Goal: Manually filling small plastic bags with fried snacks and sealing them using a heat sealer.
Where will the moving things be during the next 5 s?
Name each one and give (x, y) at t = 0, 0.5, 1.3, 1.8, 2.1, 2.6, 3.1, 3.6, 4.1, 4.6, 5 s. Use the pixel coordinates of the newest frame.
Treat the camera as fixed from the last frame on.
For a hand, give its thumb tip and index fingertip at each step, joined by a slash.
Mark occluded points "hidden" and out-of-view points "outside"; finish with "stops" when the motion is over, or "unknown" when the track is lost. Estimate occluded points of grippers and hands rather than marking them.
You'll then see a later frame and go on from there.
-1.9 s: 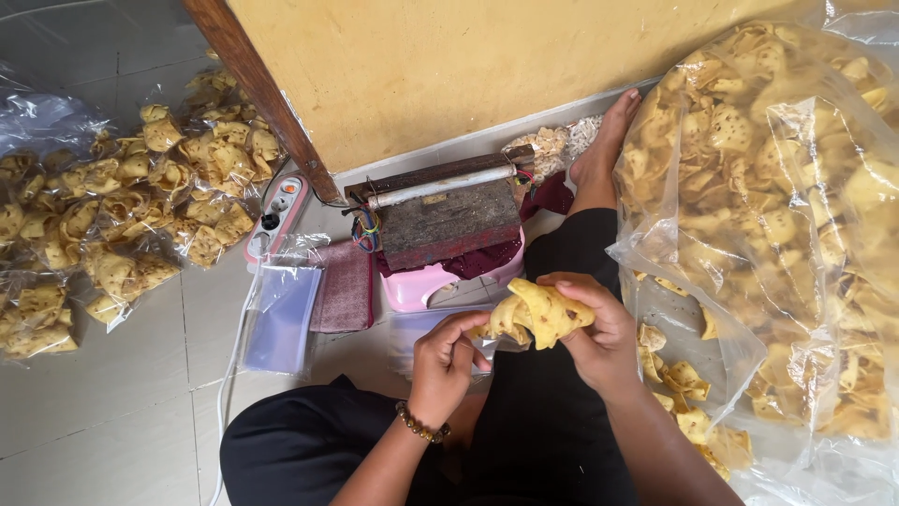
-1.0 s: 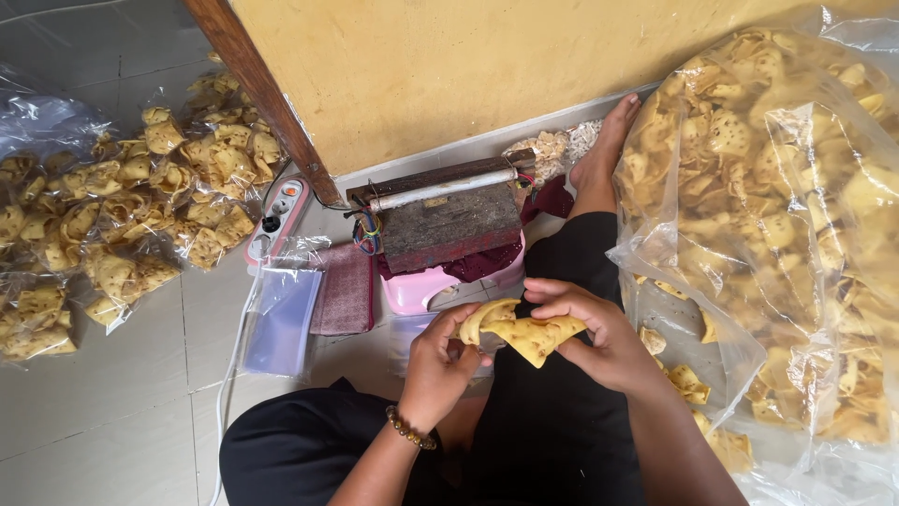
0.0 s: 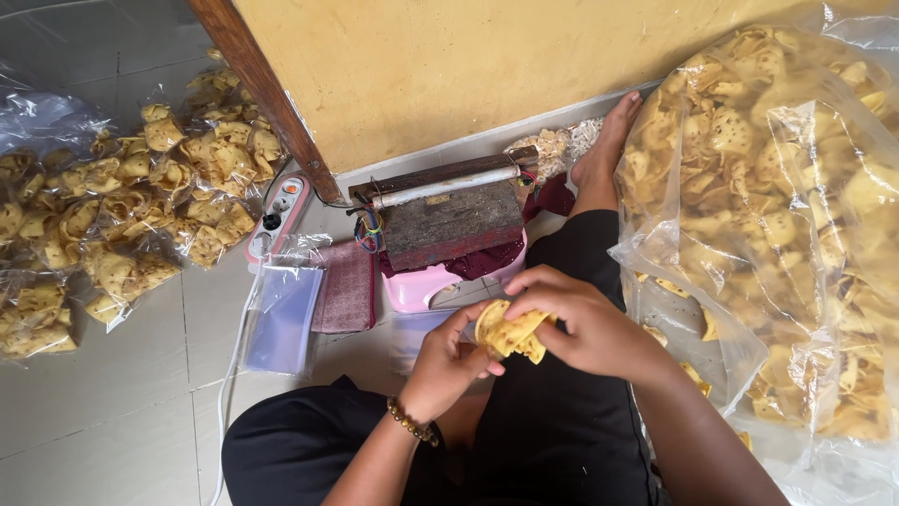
small clear plastic snack bag: (494, 344) (500, 340) (485, 356) (507, 395) (515, 410) (512, 425) (522, 391) (555, 355) (532, 378) (526, 382) (517, 380)
handful of folded yellow chips: (511, 330) (506, 326) (483, 356) (509, 392) (516, 413) (509, 440) (517, 409) (546, 362) (526, 399) (516, 405) (508, 396)
curled yellow chip: hidden hidden hidden hidden hidden (662, 298) (695, 348) (593, 334) (537, 344) (536, 350) (541, 329)
left hand: (483, 357)/(492, 307) (486, 354)/(501, 307) (492, 366)/(473, 272) (505, 400)/(511, 353) (516, 405)/(525, 375) (521, 412)/(525, 411) (525, 403)/(521, 369) (540, 392)/(546, 324) (530, 406)/(535, 352) (523, 404)/(522, 351) (526, 392)/(521, 343)
right hand: (541, 328)/(515, 315) (535, 316)/(514, 301) (528, 315)/(521, 316) (547, 339)/(560, 333) (538, 385)/(551, 374) (693, 318)/(708, 306) (706, 353)/(706, 350) (614, 326)/(606, 321) (565, 343)/(548, 335) (576, 333)/(550, 317) (552, 335)/(546, 307)

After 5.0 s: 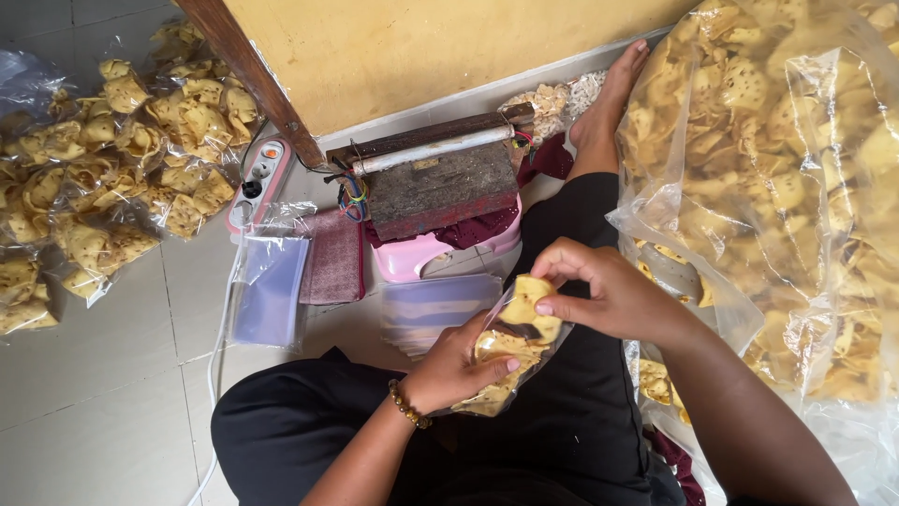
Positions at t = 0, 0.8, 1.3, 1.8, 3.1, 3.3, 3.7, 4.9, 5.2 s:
small clear plastic snack bag: (506, 354) (509, 349) (499, 344) (498, 328) (521, 300) (511, 310) (513, 316) (512, 400) (509, 397)
handful of folded yellow chips: (496, 371) (506, 369) (498, 372) (497, 352) hidden hidden hidden hidden hidden
curled yellow chip: (531, 302) (506, 314) hidden hidden hidden hidden hidden hidden hidden
left hand: (515, 368)/(510, 316) (517, 338)/(520, 301) (487, 286)/(506, 283) (488, 296)/(491, 270) (517, 360)/(492, 277) (507, 348)/(497, 315) (505, 366)/(486, 278) (505, 394)/(518, 359) (508, 393)/(509, 367)
right hand: (542, 309)/(536, 279) (524, 309)/(497, 303) (538, 262)/(534, 240) (526, 292)/(523, 286) (542, 247)/(543, 282) (531, 262)/(538, 268) (533, 301)/(530, 257) (648, 308)/(647, 288) (686, 327)/(688, 299)

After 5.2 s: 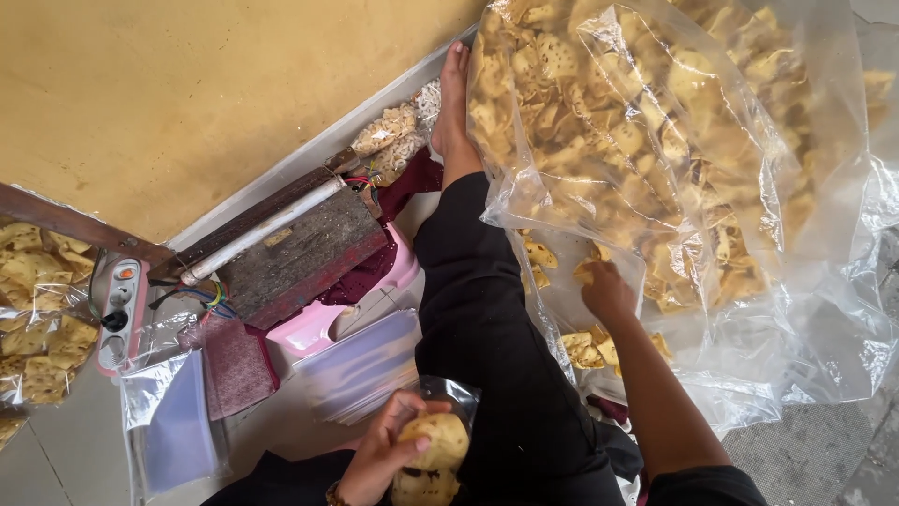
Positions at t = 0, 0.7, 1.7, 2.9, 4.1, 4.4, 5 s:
small clear plastic snack bag: (433, 446) (430, 428) (430, 412) (404, 374) (375, 424) (377, 407) (363, 398)
flat yellow chip: hidden hidden (592, 231) (449, 338) hidden hidden hidden
left hand: (429, 443)/(425, 413) (418, 420)/(425, 387) (417, 419)/(424, 384) (414, 409)/(378, 338) (327, 412)/(326, 365) (318, 404)/(329, 408) (320, 418)/(309, 389)
right hand: (591, 293)/(584, 265) (598, 192)/(623, 174) (573, 253)/(563, 245) (465, 336)/(460, 324) (416, 362)/(408, 355) (424, 353)/(428, 357) (412, 386)/(407, 372)

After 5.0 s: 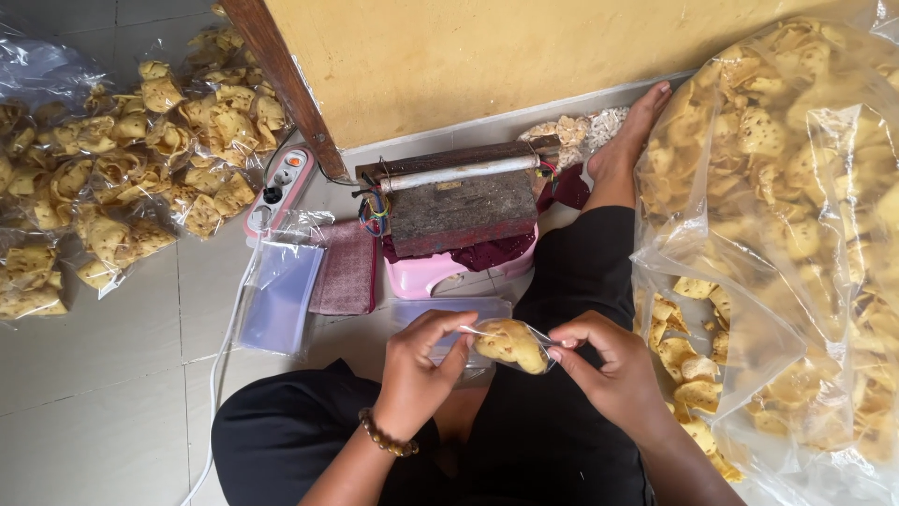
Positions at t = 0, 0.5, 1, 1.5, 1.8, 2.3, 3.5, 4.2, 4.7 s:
small clear plastic snack bag: (510, 346) (480, 276) (485, 273) (467, 237) (465, 239) (463, 242) (417, 381) hidden hidden
left hand: (468, 344)/(474, 316) (453, 289)/(437, 231) (445, 265)/(452, 247) (419, 195)/(418, 201) (414, 195)/(417, 198) (414, 192)/(417, 192) (388, 356)/(392, 330) (403, 345)/(411, 334) (435, 358)/(416, 320)
right hand: (552, 357)/(554, 343) (524, 274)/(519, 269) (517, 258)/(515, 256) (497, 180)/(498, 183) (491, 177)/(492, 178) (498, 182)/(499, 183) (438, 402)/(440, 381) (451, 345)/(442, 314) (711, 338)/(718, 322)

